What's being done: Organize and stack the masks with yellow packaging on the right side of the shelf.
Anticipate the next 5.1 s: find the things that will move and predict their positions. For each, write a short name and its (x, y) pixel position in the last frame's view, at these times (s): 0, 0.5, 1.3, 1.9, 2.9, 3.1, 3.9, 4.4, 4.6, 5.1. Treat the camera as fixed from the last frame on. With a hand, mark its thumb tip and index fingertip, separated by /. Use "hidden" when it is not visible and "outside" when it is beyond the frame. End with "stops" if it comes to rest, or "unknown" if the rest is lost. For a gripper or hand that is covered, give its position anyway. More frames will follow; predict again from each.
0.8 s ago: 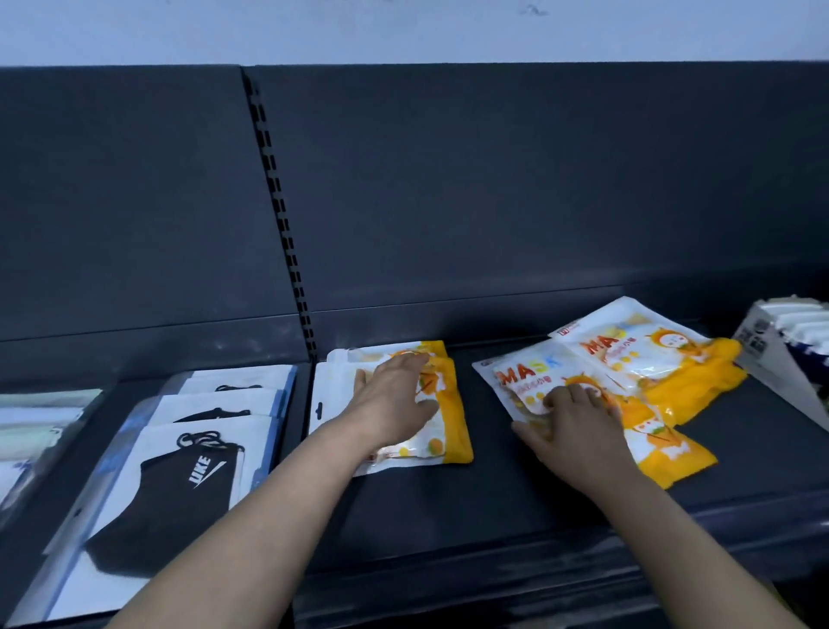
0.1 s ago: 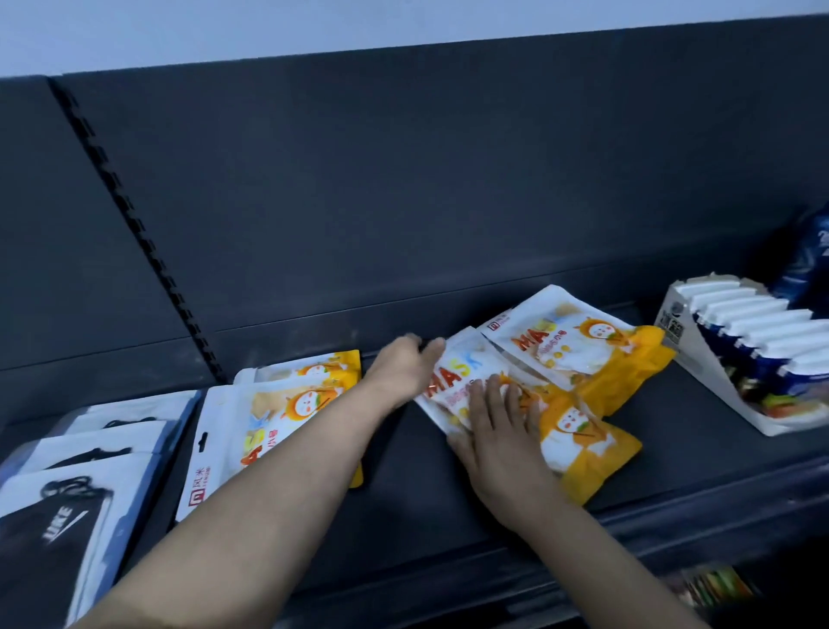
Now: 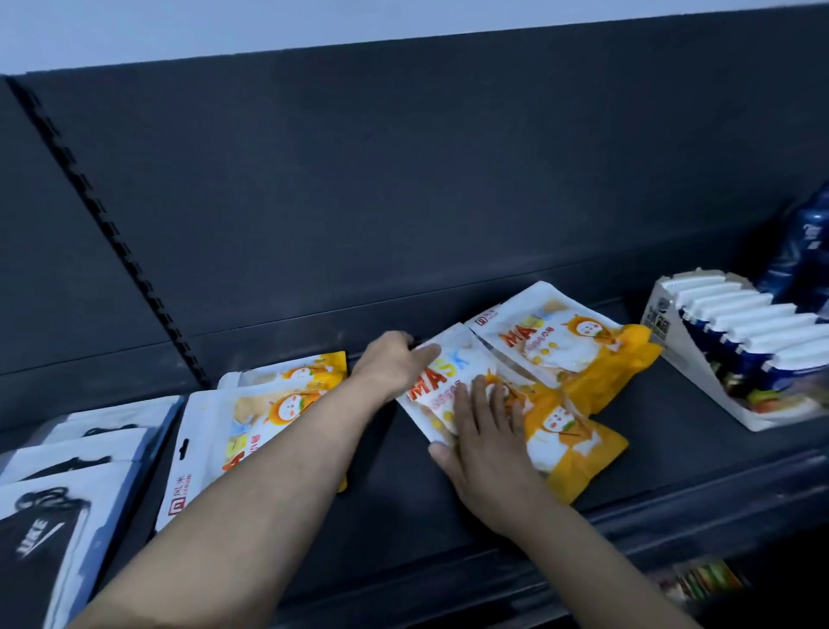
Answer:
yellow and white mask packet: (473, 388) (444, 372) (252, 492) (273, 506) (260, 500) stops
yellow and white mask packet: (560, 434) (560, 434) (560, 434) (560, 434) (459, 397) (460, 396) (440, 387) hidden hidden hidden
yellow and white mask packet: (563, 341) (563, 341) (563, 341) (563, 341) (573, 351) (574, 350) (489, 341) (463, 389) (452, 387) (457, 378)
yellow and white mask packet: hidden hidden hidden hidden (616, 327) (616, 327) (616, 327) (616, 327) (576, 342) (570, 306)
left hand: (438, 342)/(421, 360) (415, 350)/(408, 345) (226, 514)/(201, 446) (277, 461)/(274, 406) (487, 392)/(457, 359) (488, 421)/(484, 377) (372, 345)/(360, 308) (480, 411)/(466, 366) (490, 417)/(482, 374) (501, 407)/(488, 359)
right hand: (444, 441)/(466, 380) (418, 443)/(439, 368) (280, 519)/(282, 466) (347, 480)/(353, 437) (548, 356)/(553, 319) (567, 364)/(573, 317) (533, 386)/(496, 340) (522, 357)/(520, 320) (526, 389)/(557, 332) (573, 349)/(582, 308)

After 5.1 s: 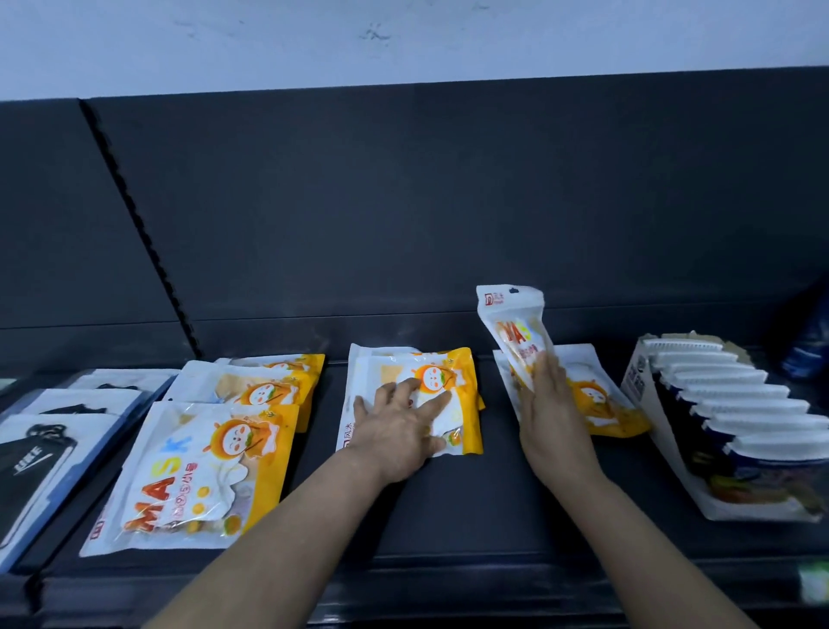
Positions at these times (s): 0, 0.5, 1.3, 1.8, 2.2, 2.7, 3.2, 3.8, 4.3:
yellow and white mask packet: (414, 401) (404, 363) stops
yellow and white mask packet: (525, 348) (400, 429) (410, 436) (421, 427) (419, 427) (419, 429) (418, 390) stops
yellow and white mask packet: (580, 392) (580, 392) (580, 392) (568, 392) (558, 387) (506, 375) (404, 477) (408, 482) (416, 469)
left hand: (445, 437)/(446, 387) (316, 365)/(325, 335) (409, 478)/(425, 429) (424, 445)/(436, 402) (432, 438)/(438, 398) (394, 422)/(397, 371) (365, 462)/(371, 406) (397, 473)/(360, 395) (406, 464)/(360, 389)
right hand: (527, 392)/(545, 352) (453, 476)/(422, 420) (466, 461)/(466, 417) (518, 399)/(542, 371) (526, 400)/(537, 369) (493, 404)/(499, 363) (396, 531)/(392, 457) (425, 460)/(457, 394) (427, 431)/(474, 376)

